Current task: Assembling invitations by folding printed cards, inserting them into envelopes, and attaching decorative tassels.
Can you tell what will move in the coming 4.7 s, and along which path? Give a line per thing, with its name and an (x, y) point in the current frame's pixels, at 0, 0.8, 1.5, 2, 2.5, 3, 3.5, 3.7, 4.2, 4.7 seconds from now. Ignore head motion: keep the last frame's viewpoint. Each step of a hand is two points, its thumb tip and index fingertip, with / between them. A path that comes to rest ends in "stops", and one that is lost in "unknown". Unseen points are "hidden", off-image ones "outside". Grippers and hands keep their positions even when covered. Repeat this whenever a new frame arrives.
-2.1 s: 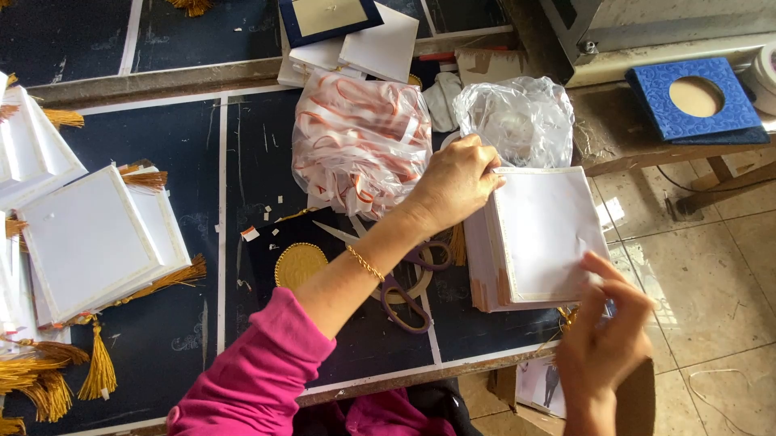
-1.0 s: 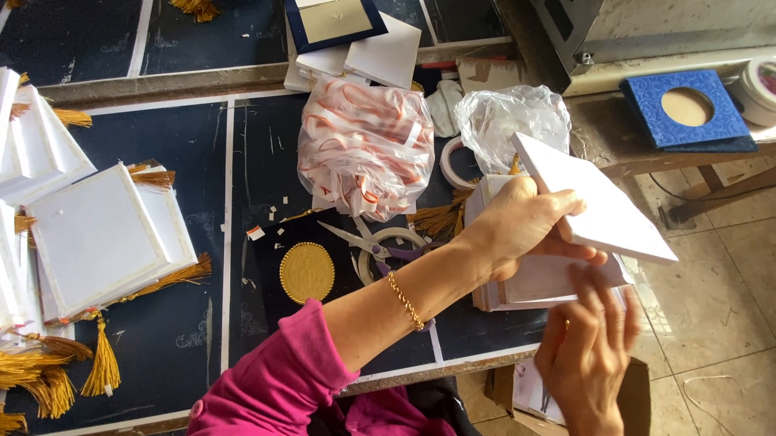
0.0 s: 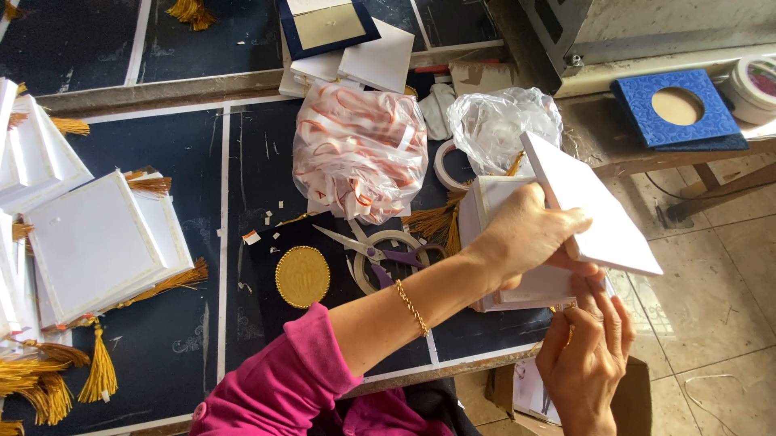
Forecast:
white booklet card with gold tassel: (592, 206) (623, 199) (621, 200) (625, 200) (634, 197) (628, 198) (632, 197) (638, 194) (634, 190) (632, 185)
left hand: (594, 211)/(592, 235) (620, 196)/(605, 211) (619, 193)/(609, 207) (617, 184)/(602, 195) (617, 182)/(610, 192) (616, 174)/(602, 198) (618, 172)/(611, 189) (615, 173)/(610, 182) (617, 172)/(611, 186) (609, 159)/(599, 170)
right hand: (570, 312)/(565, 318) (575, 315)/(566, 322) (552, 292)/(554, 299) (559, 296)/(556, 303) (559, 295)/(559, 303) (565, 278)/(564, 268) (558, 279)/(560, 284) (560, 280)/(558, 283) (544, 284)/(548, 253) (541, 253)/(538, 232)

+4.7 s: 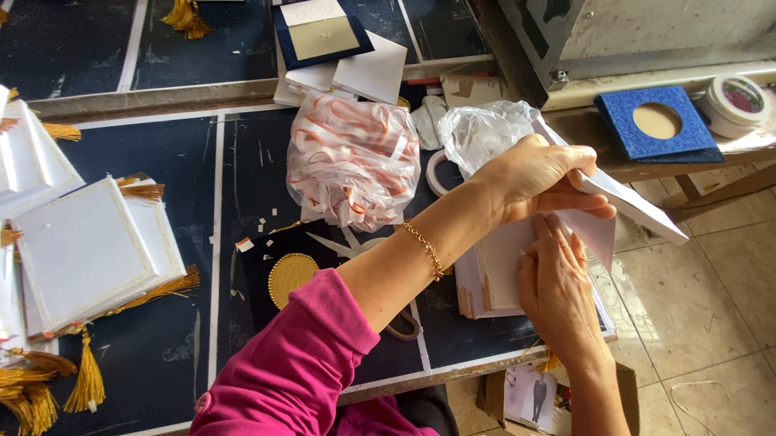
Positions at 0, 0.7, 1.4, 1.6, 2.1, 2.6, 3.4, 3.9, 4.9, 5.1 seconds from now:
white booklet card with gold tassel: (616, 194) (623, 178) (622, 173) (624, 162) (483, 175) (254, 311) (199, 309) (207, 308) (222, 303) (221, 304)
left hand: (594, 169)/(584, 179) (589, 151)/(572, 152) (597, 147)/(592, 150) (599, 137)/(595, 144) (454, 187)/(423, 198) (226, 326)/(215, 319) (258, 271)/(259, 273) (260, 274)/(265, 271) (281, 288)/(271, 271) (281, 289)/(272, 276)
right hand: (531, 259)/(527, 238) (531, 261)/(528, 239) (539, 224)/(541, 224) (534, 224)/(536, 226) (583, 215)/(576, 224) (403, 246)/(394, 251) (279, 263)/(277, 269) (278, 265)/(282, 271) (309, 270)/(329, 291) (309, 269)/(328, 290)

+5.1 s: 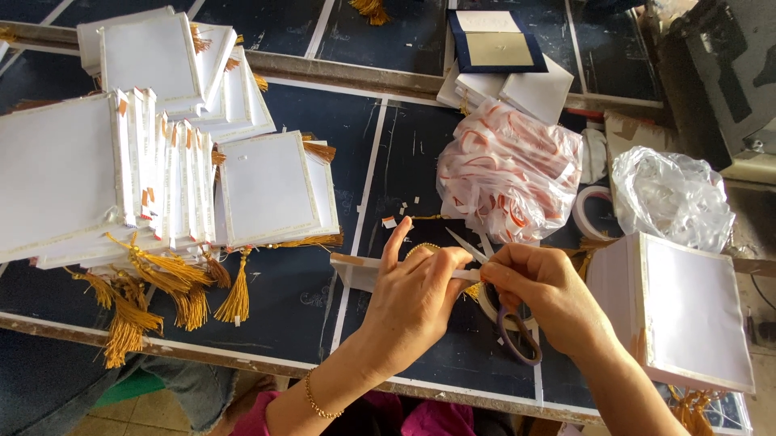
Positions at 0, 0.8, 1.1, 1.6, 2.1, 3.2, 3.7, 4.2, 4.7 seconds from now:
white booklet card with gold tassel: (406, 274) (451, 269) (476, 294) (481, 306) (468, 369) (472, 390) (477, 395) (489, 370) (498, 340)
left hand: (458, 277)/(469, 264) (426, 242)/(428, 232) (436, 245)/(430, 230) (454, 253)/(452, 242) (483, 297)/(487, 293) (496, 326)/(500, 319) (504, 330)/(509, 324) (479, 292)/(478, 288) (466, 274)/(472, 255)
right hand: (483, 267)/(496, 292) (496, 306)/(507, 261) (500, 349)/(510, 320) (503, 344)/(526, 306) (515, 297)/(512, 290) (565, 288)/(560, 299) (516, 302)/(522, 319) (560, 309)/(544, 305) (544, 358)/(548, 336)

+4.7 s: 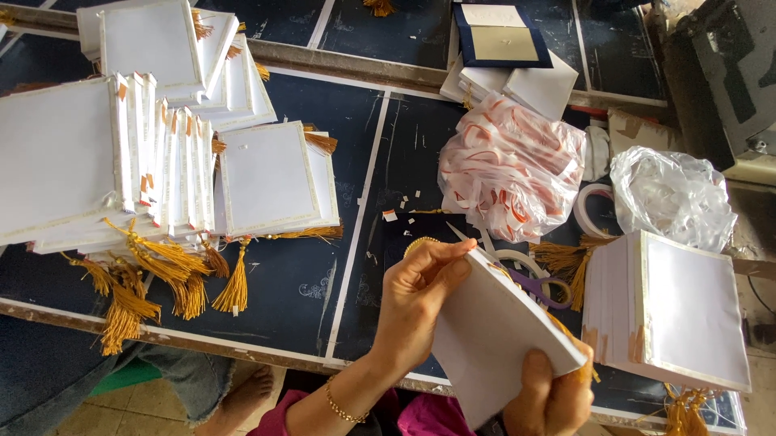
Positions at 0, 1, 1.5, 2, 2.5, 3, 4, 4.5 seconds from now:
white booklet card with gold tassel: (497, 333) (533, 359) (407, 237) (393, 221) stops
purple-handled scissors: (519, 279) (519, 279) (519, 279) (504, 278) (509, 281) (569, 306) (528, 252) (527, 256)
plastic bag of red-and-white ribbon: (512, 168) (512, 168) (512, 168) (512, 168) (521, 163) (523, 180) (526, 204) (524, 208)
left hand: (467, 265)/(473, 247) (452, 293)/(458, 235) (410, 271)/(410, 269) (412, 238)/(420, 244) (469, 201)/(480, 200) (517, 201)/(511, 207) (508, 216)/(518, 219) (511, 210)/(501, 222)
right hand: (542, 351)/(547, 330) (556, 315)/(553, 303) (536, 301)/(519, 297) (515, 330)/(524, 307) (517, 328)/(534, 288) (556, 363)/(543, 326) (500, 302)/(537, 271) (496, 306)/(531, 278)

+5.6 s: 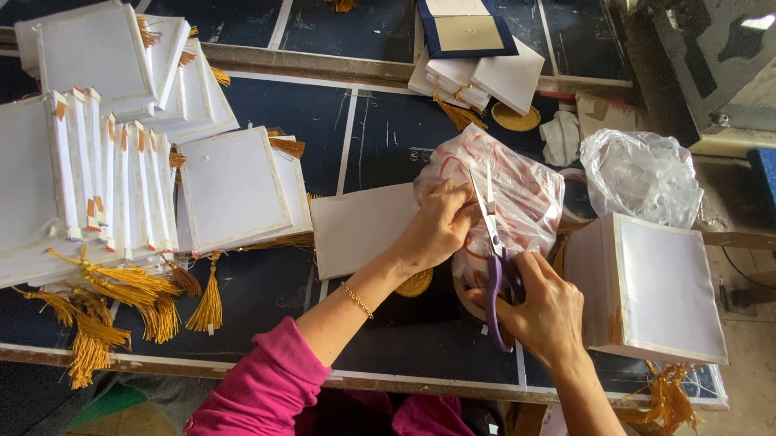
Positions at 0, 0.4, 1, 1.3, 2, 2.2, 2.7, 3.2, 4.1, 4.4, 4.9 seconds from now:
purple-handled scissors: (497, 249) (499, 251) (499, 247) (510, 248) (500, 215) (509, 222) (507, 243) stops
plastic bag of red-and-white ribbon: (495, 200) (494, 200) (495, 199) (496, 198) (508, 164) stops
small ribbon snippet: hidden hidden hidden hidden hidden hidden hidden (478, 218) (463, 301) (462, 298) (462, 291)
left hand: (481, 208)/(478, 218) (481, 206)/(485, 216) (488, 210)/(480, 221) (476, 209)/(481, 207) (398, 111)/(415, 99) (388, 98)/(401, 86) (391, 94)/(397, 93) (471, 220)/(472, 223) (456, 298)/(464, 304) (454, 298)/(460, 301) (455, 296)/(456, 302)
right hand: (470, 294)/(510, 278) (472, 295)/(511, 276) (489, 291)/(513, 271) (478, 291)/(518, 276) (480, 239)/(516, 216) (491, 254)/(541, 224) (515, 286)/(527, 264) (498, 255)/(494, 252) (480, 298)/(468, 299) (474, 296)/(465, 301) (471, 297)/(469, 295)

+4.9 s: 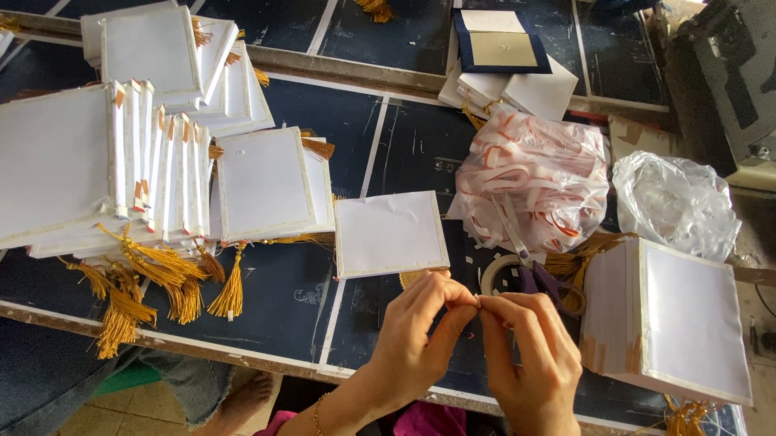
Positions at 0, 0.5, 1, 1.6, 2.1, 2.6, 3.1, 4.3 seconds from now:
white booklet card with gold tassel: (390, 234) (390, 234) (390, 234) (390, 234) (390, 234) (391, 231) (393, 208) (409, 297)
small ribbon snippet: (478, 299) (483, 309) (463, 283) (482, 307) (466, 312) (484, 297) (492, 288) (483, 276)
left hand: (470, 304)/(471, 309) (476, 309)/(474, 317) (451, 287)/(453, 290) (446, 303)/(455, 298) (457, 312)/(454, 314) (428, 282)/(437, 231) (418, 200)/(418, 195) (448, 275)/(454, 270)
right hand: (487, 306)/(484, 304) (500, 304)/(491, 317) (511, 296)/(520, 281) (487, 310)/(489, 315) (470, 317)/(476, 309) (490, 305)/(489, 305) (498, 296)/(495, 298) (491, 270)/(493, 287)

